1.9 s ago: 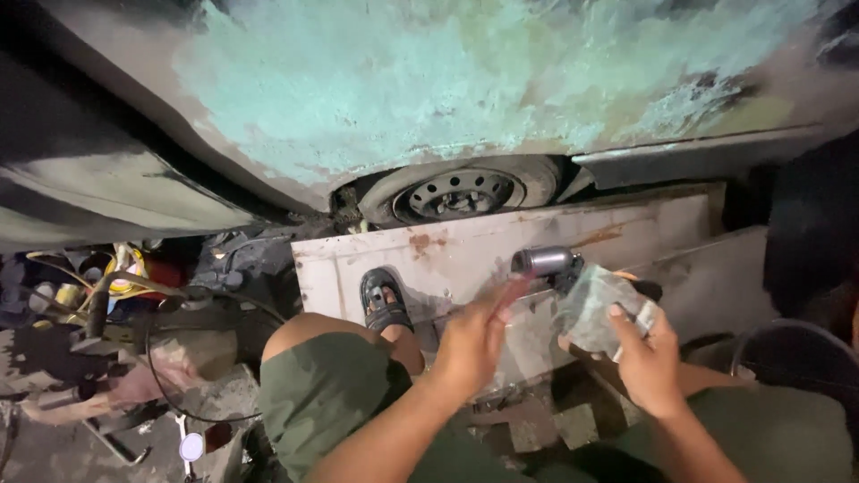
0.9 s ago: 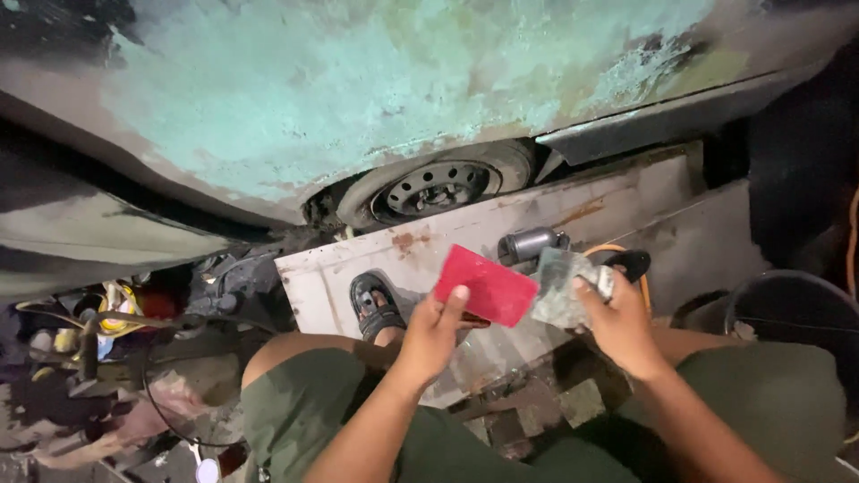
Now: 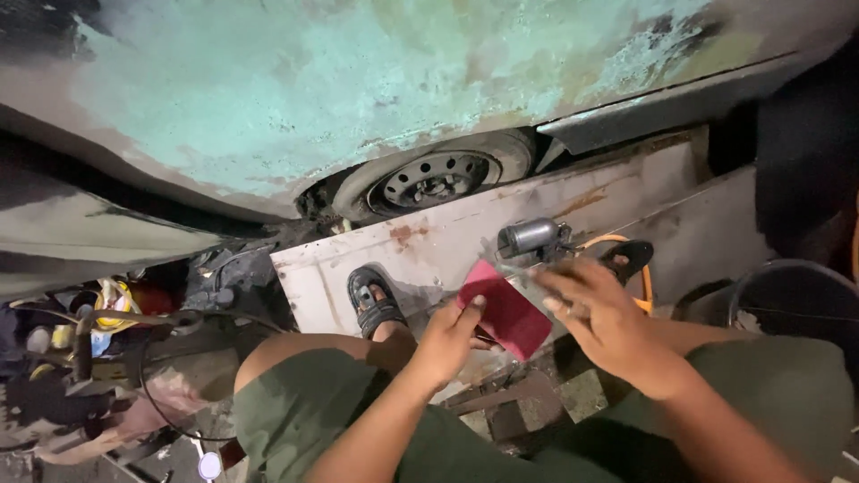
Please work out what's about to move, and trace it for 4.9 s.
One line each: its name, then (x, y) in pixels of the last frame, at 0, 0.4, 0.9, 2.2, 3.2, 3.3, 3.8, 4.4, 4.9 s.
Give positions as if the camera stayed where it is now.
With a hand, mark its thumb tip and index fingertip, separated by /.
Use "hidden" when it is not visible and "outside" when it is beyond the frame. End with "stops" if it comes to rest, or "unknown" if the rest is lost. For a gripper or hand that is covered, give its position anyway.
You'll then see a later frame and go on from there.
red plastic spreader: (505, 310) (460, 295) (507, 288) (473, 280) (483, 288) (479, 285) (497, 313) (490, 278) (483, 305)
metal putty scraper: (540, 284) (538, 307) (548, 279) (562, 250) (553, 255) (572, 244) (510, 291) (547, 276) (579, 263)
left hand: (480, 302)/(495, 313) (430, 289)/(455, 294) (470, 322)/(505, 280) (453, 309)/(471, 275) (475, 306)/(477, 303) (474, 302)/(471, 305) (468, 293)/(481, 296) (472, 300)/(489, 270) (472, 311)/(465, 323)
right hand: (552, 304)/(532, 273) (574, 329)/(545, 315) (559, 277)/(564, 291) (583, 254)/(581, 243) (572, 253)/(579, 252) (591, 247)/(597, 244) (540, 304)/(530, 290) (566, 279)/(566, 287) (574, 278)/(571, 267)

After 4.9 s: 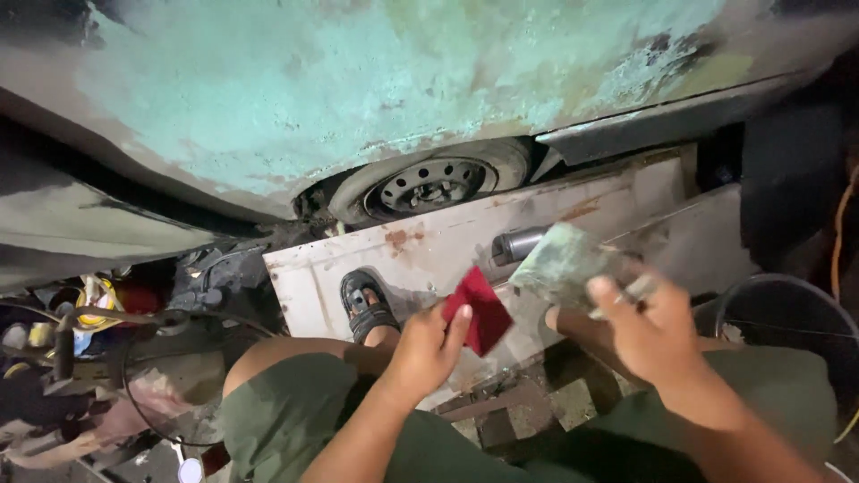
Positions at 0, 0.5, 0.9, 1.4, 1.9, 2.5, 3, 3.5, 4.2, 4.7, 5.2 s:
red plastic spreader: (478, 310) (416, 281) (492, 305) (477, 302) (508, 310) (502, 312) (497, 270) (486, 315) (473, 264) (491, 313) (476, 272)
metal putty scraper: (574, 270) (550, 304) (561, 278) (519, 300) (550, 307) (545, 297) (541, 302) (601, 253) (557, 298) (615, 259) (554, 296)
left hand: (467, 316)/(459, 328) (397, 302)/(406, 280) (456, 330)/(489, 286) (458, 291)/(455, 309) (456, 334)/(513, 296) (479, 306)/(488, 308) (485, 286)/(487, 265) (481, 303)/(473, 308) (468, 278)/(462, 259) (481, 330)/(477, 324) (454, 273)/(463, 276)
right hand: (569, 284)/(566, 273) (565, 324)/(558, 308) (577, 290)/(568, 284) (556, 334)/(523, 310) (561, 298)/(555, 312) (568, 331)/(552, 301) (554, 295)/(560, 309) (621, 259)/(600, 254) (566, 292)/(571, 306) (641, 259)/(617, 258) (584, 324)/(556, 297)

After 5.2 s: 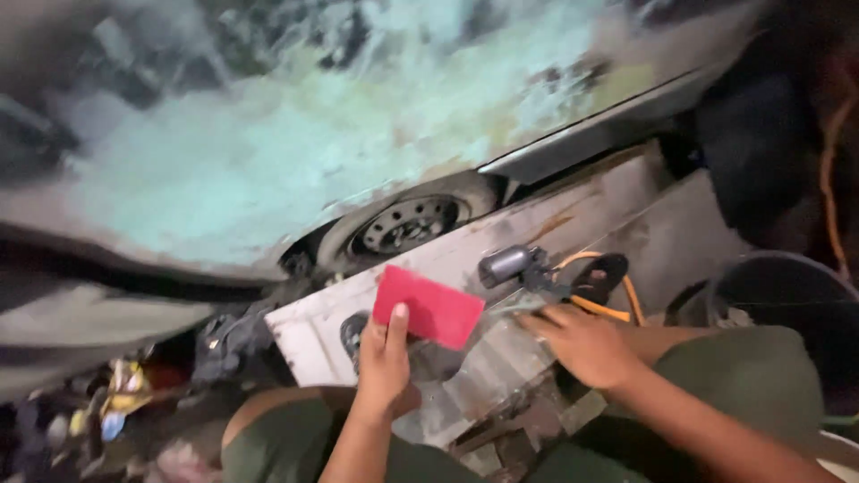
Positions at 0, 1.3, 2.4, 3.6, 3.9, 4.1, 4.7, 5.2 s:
red plastic spreader: (428, 306) (460, 353) (420, 310) (444, 326) (449, 334) (405, 316) (467, 327) (372, 298)
metal putty scraper: (517, 315) (528, 296) (494, 286) (488, 293) (489, 278) (472, 305) (519, 260) (511, 334)
left hand: (405, 311)/(420, 311) (452, 350)/(451, 368) (418, 338)/(418, 317) (444, 346)/(443, 331) (436, 333)/(442, 344) (387, 318)/(415, 322) (459, 359)/(462, 331) (352, 311)/(375, 308)
right hand: (550, 338)/(518, 316) (549, 305)/(547, 296) (502, 284)/(510, 286) (499, 290)/(505, 291) (507, 294)/(506, 295) (506, 330)/(478, 314) (534, 259)/(542, 268) (528, 347)/(510, 327)

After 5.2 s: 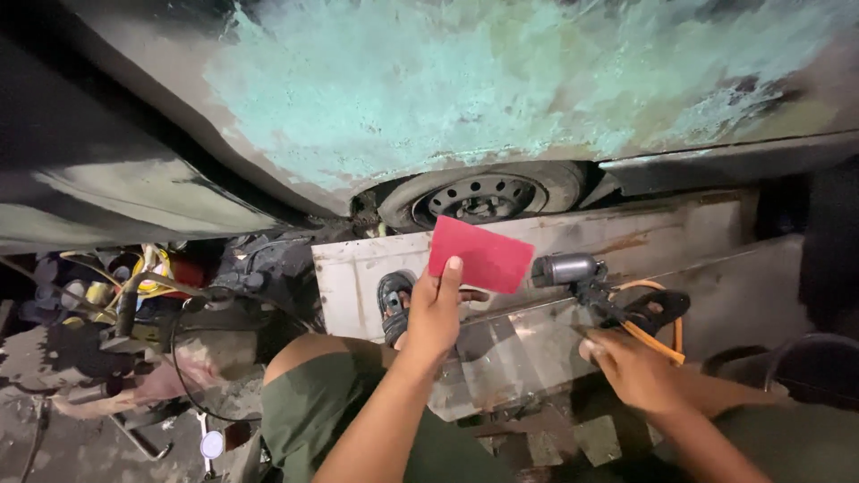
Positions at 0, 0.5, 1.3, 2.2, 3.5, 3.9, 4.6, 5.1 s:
red plastic spreader: (479, 255) (526, 322) (519, 316) (526, 328) (532, 335) (449, 237) (275, 33) (372, 134)
metal putty scraper: (582, 333) (596, 282) (550, 299) (618, 299) (679, 255) (579, 359) (583, 342) (576, 354)
left hand: (458, 261)/(474, 266) (513, 347)/(504, 357) (505, 314)/(503, 325) (525, 321)/(512, 345) (524, 321)/(525, 346) (425, 246)/(439, 236) (284, 68)/(292, 54) (369, 171)/(376, 122)
right hand: (598, 351)/(582, 326) (623, 285)/(627, 297) (583, 321)/(563, 297) (646, 293)/(644, 305) (700, 292)/(696, 290) (600, 373)/(571, 351) (602, 351)/(589, 339) (589, 356)/(587, 365)

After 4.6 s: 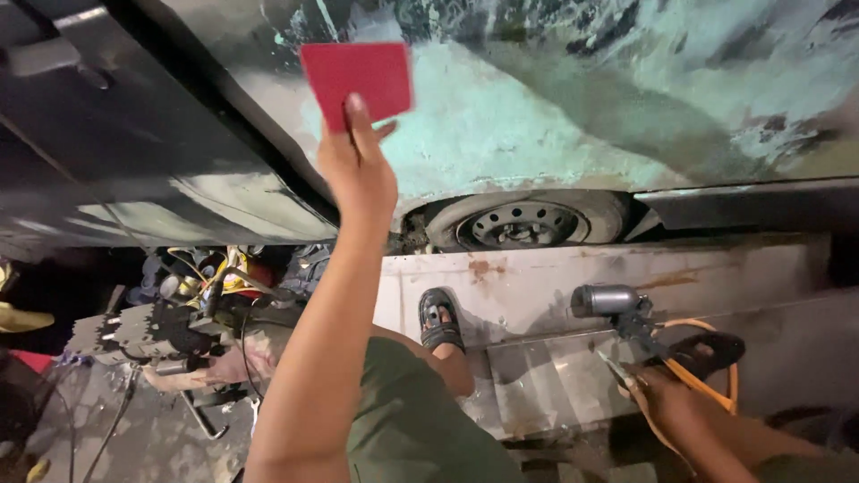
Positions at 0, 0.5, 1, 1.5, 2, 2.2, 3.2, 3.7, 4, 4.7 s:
red plastic spreader: (357, 83) (424, 160) (466, 290) hidden hidden hidden (402, 202) (372, 205) (399, 185) (395, 172)
metal putty scraper: (613, 369) (606, 380) (580, 341) (458, 195) (444, 90) (408, 150) (585, 368) (592, 374) (595, 381) (590, 376)
left hand: (361, 107)/(367, 98) (419, 190)/(427, 150) (437, 310)/(442, 314) (467, 342)/(472, 344) (479, 331)/(479, 338) (475, 332)/(479, 334) (394, 205)/(392, 209) (367, 211)/(368, 208) (397, 184)/(403, 182) (392, 175)/(401, 170)
right hand: (632, 379)/(621, 368) (619, 384)/(617, 393) (592, 341)/(588, 345) (459, 194)/(481, 201) (450, 125)/(466, 137) (435, 171)/(403, 138) (587, 364)/(589, 359) (599, 385)/(591, 373) (600, 382)/(595, 377) (598, 383)/(610, 397)

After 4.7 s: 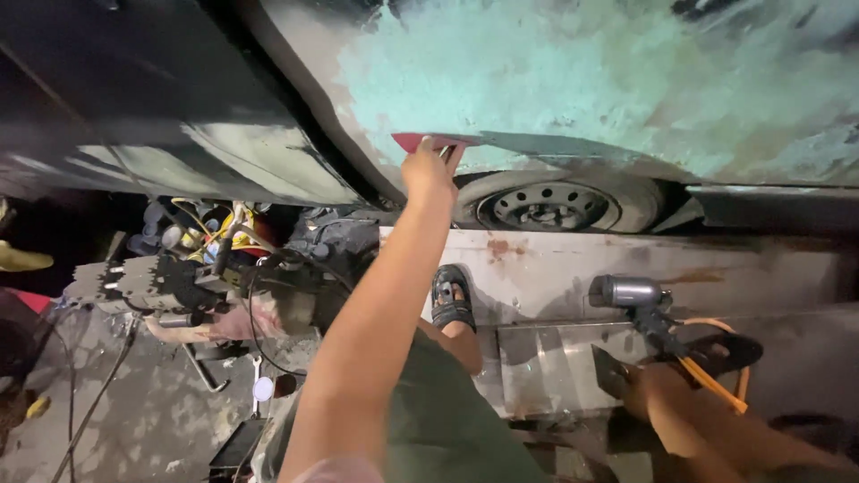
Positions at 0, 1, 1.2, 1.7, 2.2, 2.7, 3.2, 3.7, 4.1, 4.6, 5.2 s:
red plastic spreader: (432, 141) (374, 257) (390, 256) (415, 161) (447, 174) (518, 280) (568, 322) (577, 349) (573, 344) (574, 331) (601, 373)
metal putty scraper: (611, 372) (442, 143) (465, 103) (662, 309) (677, 343) (678, 350) (656, 367) (641, 369) (635, 369) (648, 367) (648, 351)
left hand: (429, 145)/(438, 140) (368, 264)/(371, 265) (384, 262)/(390, 259) (411, 190)/(409, 150) (459, 198)/(451, 163) (516, 273)/(506, 284) (551, 325)/(526, 349) (569, 356)/(560, 367) (558, 341)/(563, 333) (559, 332)/(569, 315) (592, 376)/(582, 393)
right hand: (619, 380)/(630, 395) (454, 137)/(468, 151) (477, 115)/(480, 114) (629, 370)/(657, 333) (684, 352)/(675, 341) (663, 377)/(671, 370) (678, 384)/(666, 366) (666, 400)/(674, 358) (655, 404)/(656, 370) (662, 397)/(672, 356) (663, 360)/(666, 359)

